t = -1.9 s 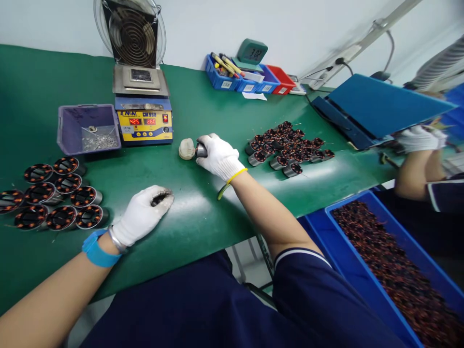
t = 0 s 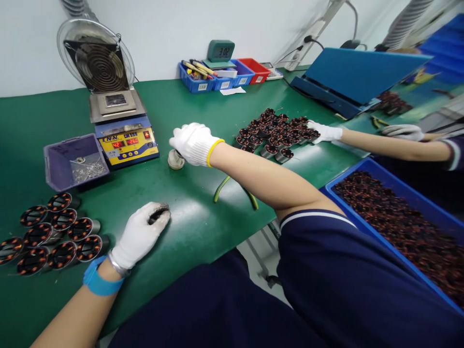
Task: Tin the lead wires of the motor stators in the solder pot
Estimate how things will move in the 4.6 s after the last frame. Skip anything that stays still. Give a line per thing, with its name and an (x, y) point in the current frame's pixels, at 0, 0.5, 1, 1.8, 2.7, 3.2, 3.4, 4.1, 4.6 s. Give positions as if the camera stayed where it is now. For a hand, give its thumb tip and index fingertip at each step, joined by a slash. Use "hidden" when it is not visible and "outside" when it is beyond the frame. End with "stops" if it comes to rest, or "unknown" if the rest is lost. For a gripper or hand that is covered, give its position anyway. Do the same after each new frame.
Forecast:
copper-wound motor stator: (179, 153) (164, 108) (144, 112) (109, 119) (91, 242) stops
copper-wound motor stator: hidden hidden hidden hidden (242, 152) (230, 160) (162, 222) (149, 240) (161, 234)
left hand: (168, 212)/(168, 212) (168, 212)/(170, 211) (168, 212)/(171, 211) (172, 214)/(173, 206) (156, 204)/(142, 193) (156, 201)/(164, 196) (154, 199)/(175, 211) unknown
right hand: (183, 149)/(179, 145) (171, 106)/(168, 101) unknown

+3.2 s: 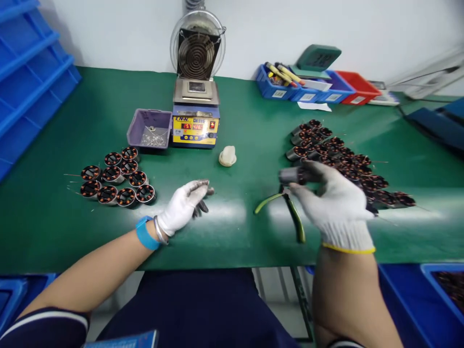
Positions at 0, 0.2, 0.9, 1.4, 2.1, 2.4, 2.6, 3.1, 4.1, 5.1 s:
copper-wound motor stator: (293, 176) (207, 205) (209, 212) (225, 213) (210, 197) (222, 197) (222, 197) (230, 194) (246, 156) (252, 155)
left hand: (207, 184)/(209, 184) (205, 182)/(217, 201) unknown
right hand: (288, 180)/(295, 162) (216, 214)/(210, 195) (201, 198)/(196, 199) (217, 197)/(213, 197) (215, 205)/(206, 183) (225, 203)/(218, 184) (226, 203)/(218, 183) (226, 204)/(223, 182) (246, 165)/(239, 146) (246, 163)/(244, 145)

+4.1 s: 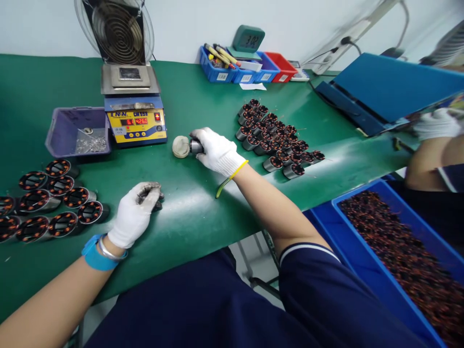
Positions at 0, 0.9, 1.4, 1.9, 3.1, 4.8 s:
copper-wound motor stator: (196, 146) (201, 144) (196, 122) (124, 51) (101, 189) (95, 191)
left hand: (162, 189)/(158, 188) (165, 190)/(161, 189) (166, 189)/(165, 188) (158, 184)/(162, 183) (171, 202)/(163, 192) (144, 184)/(151, 194)
right hand: (200, 155)/(190, 137) (199, 152)/(194, 135) (197, 125)/(188, 114) (134, 69)/(126, 54) (104, 205)/(90, 180) (157, 187)/(158, 191)

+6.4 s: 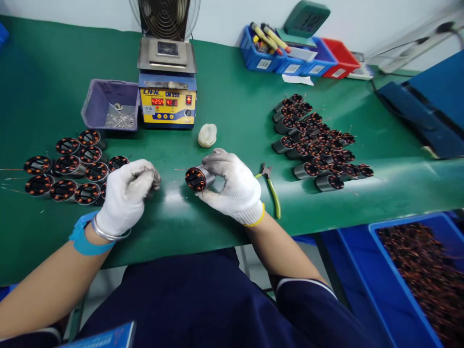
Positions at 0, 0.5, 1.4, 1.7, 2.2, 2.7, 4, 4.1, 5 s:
copper-wound motor stator: (198, 178) (190, 187) (221, 137) (230, 135) (232, 120) (181, 28) (135, 172) (128, 174) (128, 174)
left hand: (157, 174)/(158, 184) (172, 174)/(170, 174) (183, 180)/(184, 176) (183, 181)/(184, 177) (184, 180)/(185, 176) (183, 176)/(185, 172) (192, 191)/(186, 184) (189, 184)/(180, 167) (183, 179)/(169, 153)
right hand: (200, 189)/(200, 172) (192, 194)/(184, 174) (217, 146)/(219, 131) (224, 145)/(227, 123) (230, 129)/(228, 106) (175, 50)/(178, 33) (138, 187)/(125, 147) (157, 159)/(158, 110) (203, 145)/(213, 119)

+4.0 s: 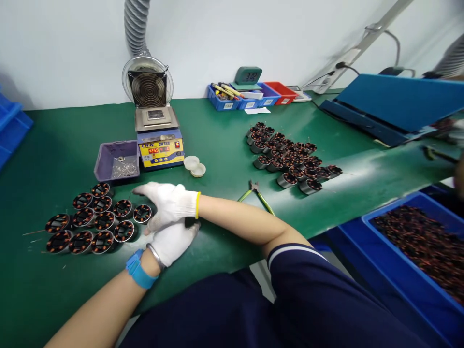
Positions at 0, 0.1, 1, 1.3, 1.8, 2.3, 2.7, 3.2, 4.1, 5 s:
copper-wound motor stator: hidden hidden hidden hidden hidden hidden (261, 165) (172, 216) (173, 221) (174, 212)
small white flux cup: (195, 167) (195, 167) (200, 169) (188, 168) (185, 167) (183, 171) stops
left hand: (194, 220)/(189, 215) (191, 214)/(181, 200) (185, 210)/(169, 190) (185, 211)/(171, 191) (185, 211)/(171, 191) (182, 208)/(169, 189) (176, 202)/(162, 187) (163, 197)/(182, 212) (169, 198)/(181, 214) (189, 217)/(166, 200)
right hand: (147, 226)/(133, 192) (160, 198)/(157, 160) (196, 178)/(200, 155) (180, 178)/(187, 159) (183, 176)/(186, 161) (194, 175)/(201, 149) (260, 168)/(263, 154) (180, 234)/(179, 193) (182, 214)/(181, 216) (175, 229)/(172, 198)

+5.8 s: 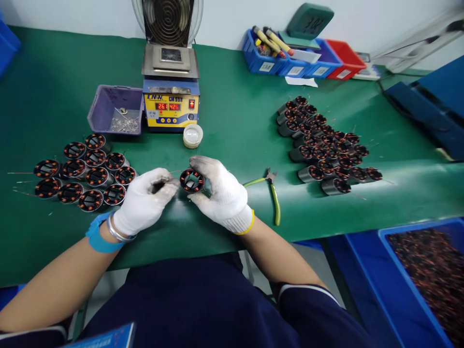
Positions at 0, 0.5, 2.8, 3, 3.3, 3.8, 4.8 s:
copper-wound motor stator: (192, 181) (211, 144) (178, 19) (176, 21) (173, 25) hidden hidden
bunch of motor stators: (75, 173) (75, 173) (75, 173) (75, 173) (75, 173) (75, 173) (88, 180)
left hand: (179, 184)/(174, 189) (182, 180)/(180, 177) (176, 167)/(160, 147) (174, 165)/(160, 147) (175, 165)/(162, 147) (178, 169)/(167, 150) (108, 208)/(56, 175)
right hand: (192, 191)/(185, 164) (207, 156)/(207, 128) (175, 41)/(177, 26) unknown

